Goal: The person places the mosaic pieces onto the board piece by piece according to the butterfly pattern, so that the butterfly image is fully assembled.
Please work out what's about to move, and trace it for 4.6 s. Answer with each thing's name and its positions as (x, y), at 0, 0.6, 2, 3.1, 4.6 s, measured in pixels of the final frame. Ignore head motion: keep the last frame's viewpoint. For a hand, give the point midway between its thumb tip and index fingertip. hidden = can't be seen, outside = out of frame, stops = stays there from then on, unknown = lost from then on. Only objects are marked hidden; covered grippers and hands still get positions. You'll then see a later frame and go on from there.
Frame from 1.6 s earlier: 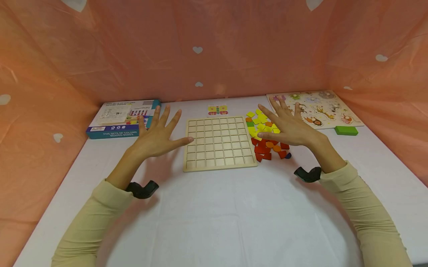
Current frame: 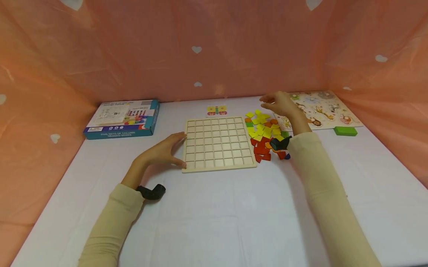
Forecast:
yellow mosaic piece: (257, 113) (257, 113) (257, 113) (200, 110) (190, 130)
right hand: (258, 103) (254, 109) (256, 113) (198, 111) (189, 126)

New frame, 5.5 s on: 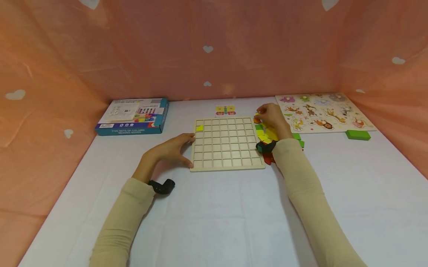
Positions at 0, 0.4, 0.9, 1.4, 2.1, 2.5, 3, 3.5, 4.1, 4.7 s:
yellow mosaic piece: (258, 115) (258, 115) (228, 107) (207, 125) stops
yellow mosaic piece: (267, 119) (267, 119) (267, 119) (267, 119) (267, 119) (267, 119) (267, 119) (265, 117) (264, 118) (234, 106)
right hand: (254, 114) (255, 114) (225, 108) (204, 126) (203, 127) (225, 110) (262, 115) (262, 113) (261, 117) (232, 108)

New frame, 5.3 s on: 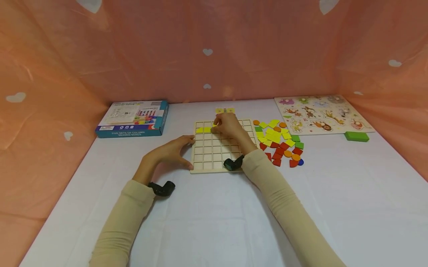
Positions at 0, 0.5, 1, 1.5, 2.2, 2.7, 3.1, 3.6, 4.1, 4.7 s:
round orange mosaic piece: (256, 122) (256, 122) (256, 122) (256, 122) (256, 120) (227, 117) (223, 127) stops
right hand: (210, 127) (211, 128) (212, 128) (248, 113) (251, 119) (224, 117) (219, 128) (219, 128) (258, 111) (271, 121)

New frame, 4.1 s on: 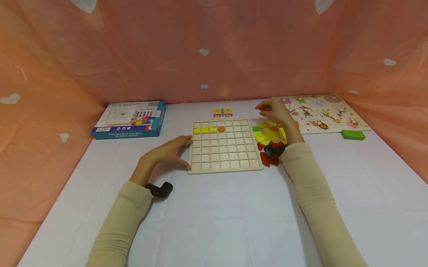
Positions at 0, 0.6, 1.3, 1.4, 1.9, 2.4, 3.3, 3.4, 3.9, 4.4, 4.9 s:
yellow mosaic piece: (272, 121) (272, 120) (254, 109) (244, 111) (231, 127) stops
yellow mosaic piece: (261, 125) (261, 125) (261, 125) hidden hidden hidden hidden hidden (261, 124) (260, 122) (239, 110)
right hand: (255, 111) (269, 121) (250, 110) (241, 112) (228, 127) (228, 128) (244, 116) (246, 116) (259, 123) (257, 121) (236, 111)

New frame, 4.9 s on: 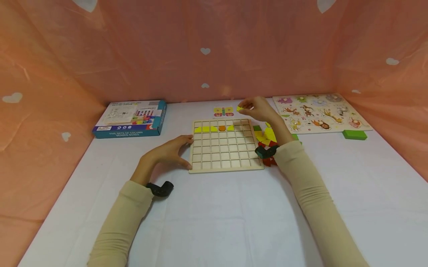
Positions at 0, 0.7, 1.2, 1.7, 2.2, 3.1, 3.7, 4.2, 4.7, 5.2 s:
yellow mosaic piece: (239, 109) (238, 127) stops
yellow mosaic piece: hidden hidden hidden (282, 130) (282, 130) (279, 127) (279, 125) (252, 110) (247, 126) (247, 127)
right hand: (237, 110) (234, 127) (235, 123) (264, 114) (280, 126) (276, 126) (274, 123) (249, 112) (244, 127) (244, 127)

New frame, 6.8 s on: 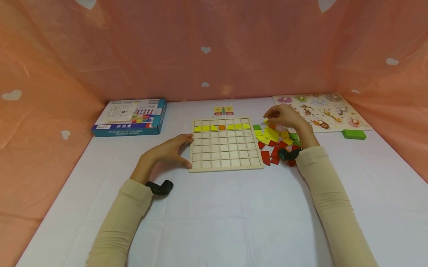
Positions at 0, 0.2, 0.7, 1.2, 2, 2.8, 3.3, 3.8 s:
yellow mosaic piece: (268, 122) (268, 122) (265, 121) (240, 108) (197, 132) stops
right hand: (263, 120) (267, 121) (262, 122) (234, 111) (192, 134) (193, 135) (198, 124) (257, 104)

